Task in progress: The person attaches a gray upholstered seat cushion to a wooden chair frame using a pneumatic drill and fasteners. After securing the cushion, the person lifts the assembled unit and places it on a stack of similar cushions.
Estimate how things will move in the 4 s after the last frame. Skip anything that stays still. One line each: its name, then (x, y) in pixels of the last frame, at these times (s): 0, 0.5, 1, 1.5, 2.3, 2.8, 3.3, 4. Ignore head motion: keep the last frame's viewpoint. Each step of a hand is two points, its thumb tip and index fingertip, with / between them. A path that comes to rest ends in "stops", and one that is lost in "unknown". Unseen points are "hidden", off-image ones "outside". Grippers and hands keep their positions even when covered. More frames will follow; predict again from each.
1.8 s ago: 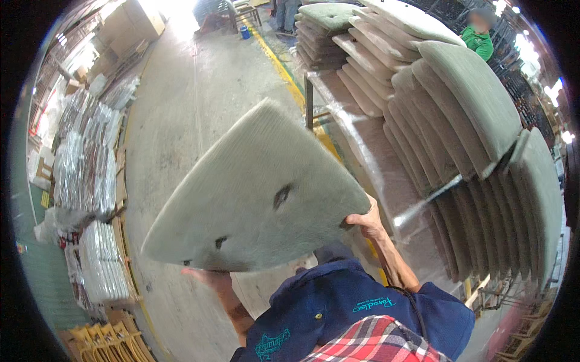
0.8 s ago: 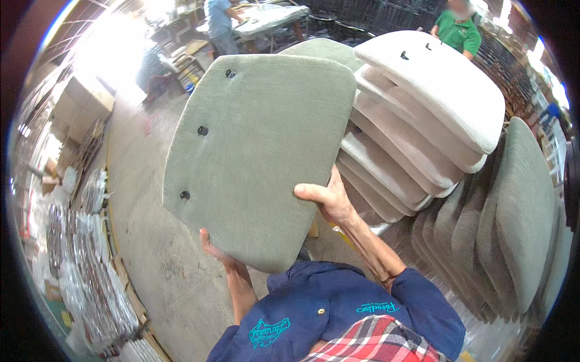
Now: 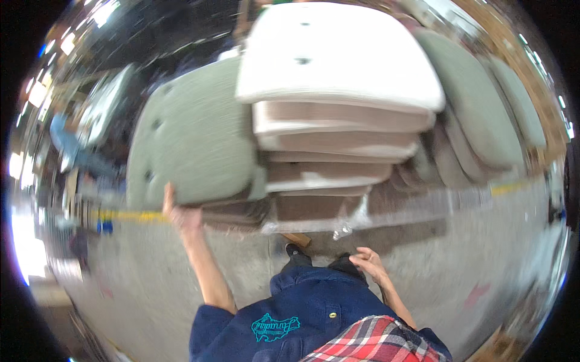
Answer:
gray-green buttoned cushion: (192, 140) (217, 171) (217, 171) (217, 171) hidden hidden hidden hidden
left hand: (169, 185)/(173, 175) (227, 202)/(223, 197) (451, 246)/(448, 242) (502, 240)/(501, 237) (499, 204)/(494, 202) (504, 143)/(499, 140) (483, 119)/(477, 118) (446, 62)/(440, 61)
right hand: (351, 258)/(357, 248) (392, 280)/(400, 268) (456, 274)/(461, 268) (450, 296)/(448, 299) (520, 213)/(521, 214) (497, 195)/(496, 197) (482, 134)/(482, 135) (467, 98)/(467, 102)

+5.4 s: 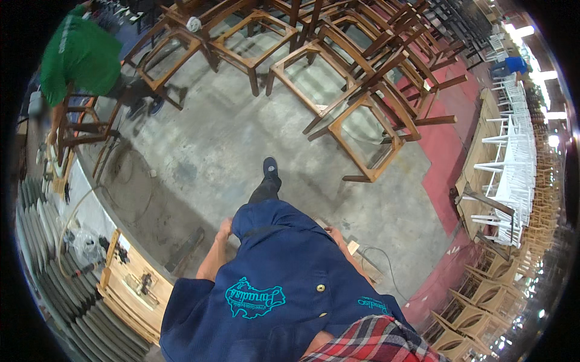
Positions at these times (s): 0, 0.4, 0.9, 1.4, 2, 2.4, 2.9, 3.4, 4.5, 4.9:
left hand: (237, 220)/(236, 221) (228, 136)/(222, 137) (242, 200)/(237, 204) (268, 154)/(259, 160) (279, 214)/(272, 219) (273, 170)/(269, 179) (402, 15)/(397, 17) outside/(343, 13) (237, 198)/(240, 201) (220, 186)/(222, 192)
right hand: (320, 231)/(325, 228) (335, 188)/(342, 187) (347, 142)/(351, 143) (351, 140)/(354, 138) (353, 135)/(356, 134) (346, 135)/(349, 133) (350, 128)/(352, 126) (345, 152)/(349, 150) (309, 136)/(314, 133) (308, 130)/(313, 129)

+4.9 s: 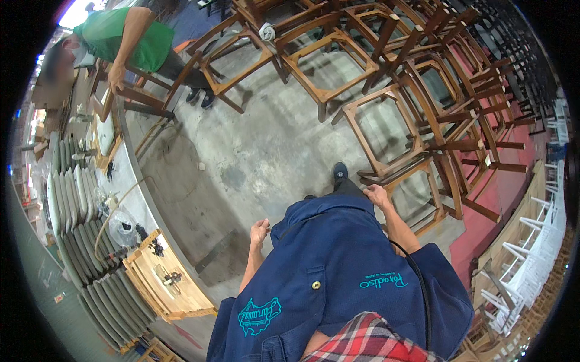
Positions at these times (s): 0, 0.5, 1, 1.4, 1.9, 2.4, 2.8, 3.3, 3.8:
left hand: (267, 218)/(267, 221) (272, 216)/(274, 216) (272, 218)/(273, 219) (275, 220)/(275, 221) (282, 225)/(279, 225) (282, 227)/(283, 227) (278, 229)/(279, 229) (280, 219)/(277, 221) (280, 238)/(278, 239)
right hand: (363, 191)/(368, 188) (365, 189)/(369, 189) (368, 192)/(371, 194) (369, 196)/(371, 197) (372, 196)/(375, 198) (372, 195)/(376, 195) (370, 195)/(374, 196) (377, 219)/(381, 218) (389, 240)/(391, 238)

